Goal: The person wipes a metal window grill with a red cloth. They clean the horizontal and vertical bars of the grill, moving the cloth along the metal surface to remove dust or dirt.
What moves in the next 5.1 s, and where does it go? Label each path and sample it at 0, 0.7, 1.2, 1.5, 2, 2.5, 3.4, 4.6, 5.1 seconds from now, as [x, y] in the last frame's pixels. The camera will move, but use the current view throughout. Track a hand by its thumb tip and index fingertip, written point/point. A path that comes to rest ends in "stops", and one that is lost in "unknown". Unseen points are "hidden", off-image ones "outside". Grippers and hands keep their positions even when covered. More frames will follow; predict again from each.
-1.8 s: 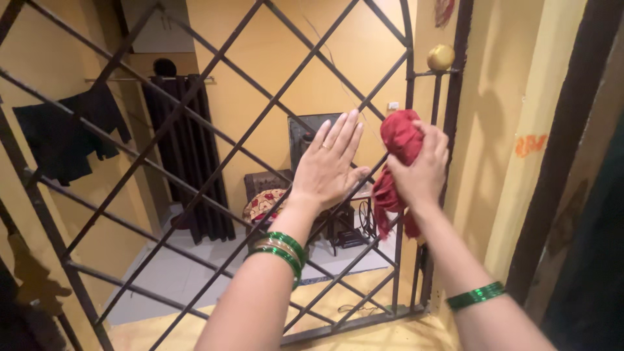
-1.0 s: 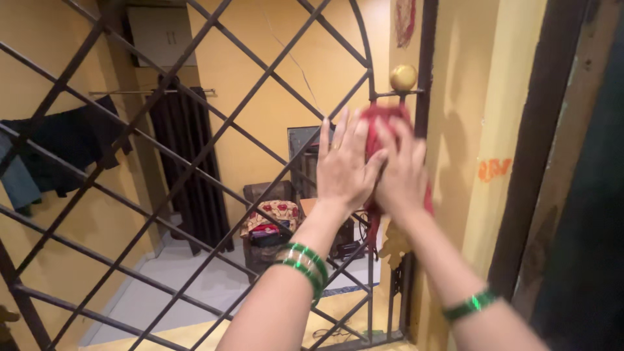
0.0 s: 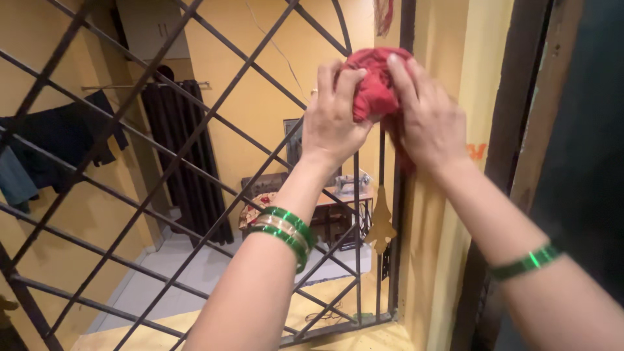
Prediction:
red cloth: [378, 86] [363, 199] [361, 91] [367, 126] [368, 138] [361, 112] [363, 80] [357, 213] [355, 190]
left hand: [368, 114]/[364, 75] [367, 218]/[367, 189] [371, 117]/[374, 79] [375, 149]/[381, 117] [375, 154]/[381, 127] [371, 137]/[373, 109] [373, 107]/[373, 69] [368, 236]/[370, 210] [369, 212]/[370, 183]
right hand: [395, 124]/[392, 64] [388, 226]/[375, 191] [395, 116]/[385, 81] [394, 155]/[391, 124] [403, 161]/[393, 132] [384, 138]/[383, 108] [398, 107]/[388, 75] [378, 230]/[379, 210] [378, 203]/[382, 183]

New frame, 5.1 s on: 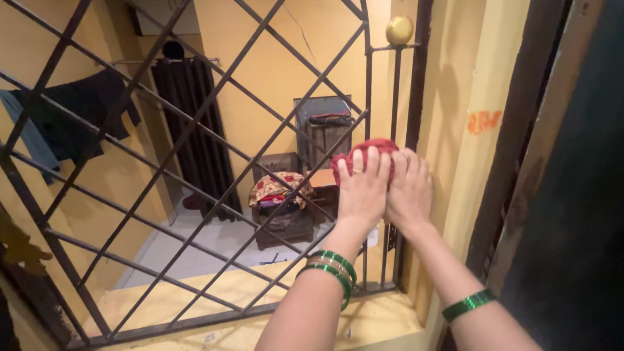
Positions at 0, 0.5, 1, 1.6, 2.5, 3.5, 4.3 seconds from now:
red cloth: [369, 158] [373, 178] [374, 180] [380, 158] [382, 184] [390, 173] [369, 170]
left hand: [380, 180]/[383, 152] [377, 198]/[382, 179] [378, 204]/[387, 177] [387, 179]/[394, 153] [390, 204]/[396, 179] [376, 192]/[365, 159] [375, 192]/[382, 167]
right hand: [389, 172]/[394, 152] [396, 195]/[399, 174] [387, 202]/[397, 178] [409, 182]/[407, 157] [407, 205]/[409, 182] [405, 166]/[415, 139] [380, 212]/[396, 158]

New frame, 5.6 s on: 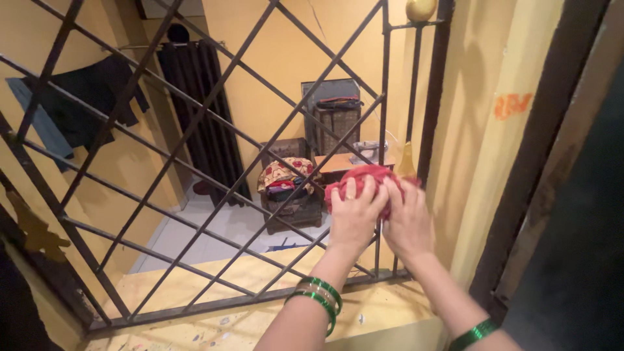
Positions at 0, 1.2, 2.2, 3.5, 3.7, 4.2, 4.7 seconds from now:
red cloth: [367, 185] [358, 228] [372, 176] [413, 281] [409, 283] [385, 240] [372, 275]
left hand: [376, 206]/[384, 184] [376, 254]/[380, 244] [388, 202]/[393, 179] [422, 279]/[398, 249] [402, 270]/[400, 259] [348, 243]/[347, 227] [342, 259]/[348, 241]
right hand: [388, 206]/[387, 177] [373, 259]/[387, 239] [376, 216]/[401, 192] [413, 302]/[415, 273] [408, 295]/[430, 267] [381, 238]/[410, 218] [371, 260]/[399, 247]

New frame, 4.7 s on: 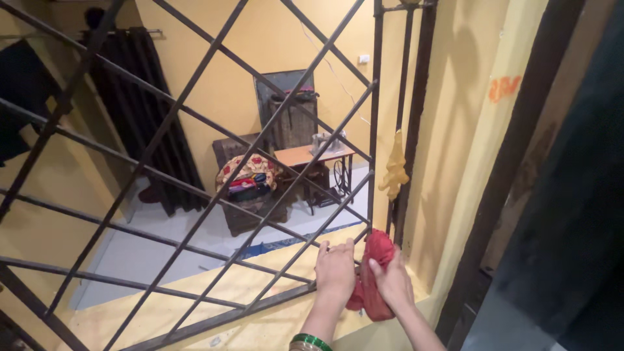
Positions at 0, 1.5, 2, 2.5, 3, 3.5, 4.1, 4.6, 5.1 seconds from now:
red cloth: [374, 273] [382, 259] [384, 240] [405, 220] [412, 238] [427, 225] [409, 225] [378, 214] [356, 243]
left hand: [346, 261]/[349, 242] [362, 260]/[365, 255] [361, 256]/[361, 255] [396, 253]/[389, 229] [409, 249]/[395, 228] [415, 220]/[423, 210] [389, 251]/[383, 238] [357, 264]/[348, 248] [315, 281]/[305, 266]
right hand: [373, 257]/[398, 241] [376, 263]/[396, 245] [376, 251]/[395, 226] [397, 236]/[418, 212] [400, 251]/[418, 228] [419, 247]/[437, 217] [397, 243]/[419, 212] [370, 236]/[386, 209] [354, 252]/[375, 228]

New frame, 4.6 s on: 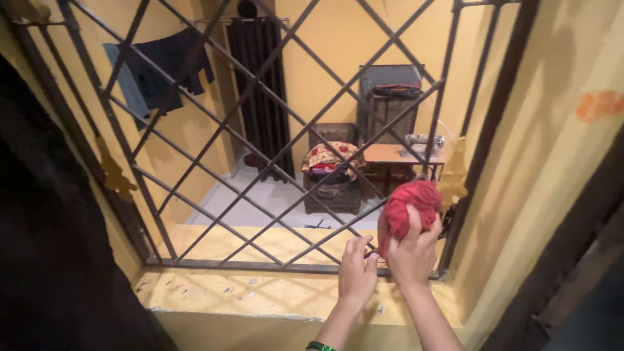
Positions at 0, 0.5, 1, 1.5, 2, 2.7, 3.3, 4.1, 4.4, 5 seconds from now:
red cloth: [408, 213] [379, 234] [362, 242] [324, 250] [362, 229] [365, 226] [316, 234] [303, 231] [321, 235] [285, 208]
left hand: [374, 255]/[371, 237] [329, 256]/[325, 240] [315, 254]/[312, 235] [310, 245]/[306, 227] [326, 240]/[320, 229] [313, 236]/[319, 231] [284, 223]/[293, 219] [287, 232]/[285, 219] [282, 241]/[275, 218] [249, 212]/[254, 198]
right hand: [396, 232]/[415, 208] [374, 242]/[402, 225] [353, 238]/[382, 232] [315, 248]/[338, 241] [357, 219]/[383, 220] [365, 214]/[391, 213] [300, 240]/[318, 224] [293, 228]/[315, 216] [319, 248]/[321, 226] [284, 215]/[288, 193]

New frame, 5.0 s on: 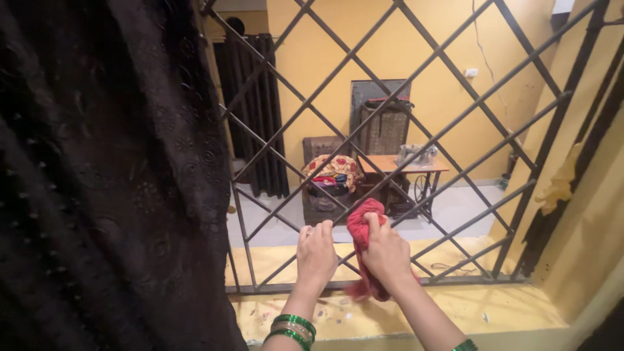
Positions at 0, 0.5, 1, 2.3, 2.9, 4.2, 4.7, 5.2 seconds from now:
red cloth: [367, 234] [366, 240] [333, 218] [345, 212] [314, 235] [307, 241] [298, 241] [322, 246]
left hand: [328, 241]/[331, 226] [331, 253]/[334, 239] [294, 237]/[297, 212] [267, 220]/[282, 193] [266, 233]/[267, 186] [266, 233]/[272, 190] [258, 233]/[266, 189] [249, 225]/[261, 192]
right hand: [365, 242]/[369, 218] [358, 243]/[374, 221] [335, 227]/[339, 200] [343, 226]/[342, 202] [321, 245]/[316, 221] [297, 235]/[316, 209] [290, 235]/[308, 210] [317, 243]/[324, 220]

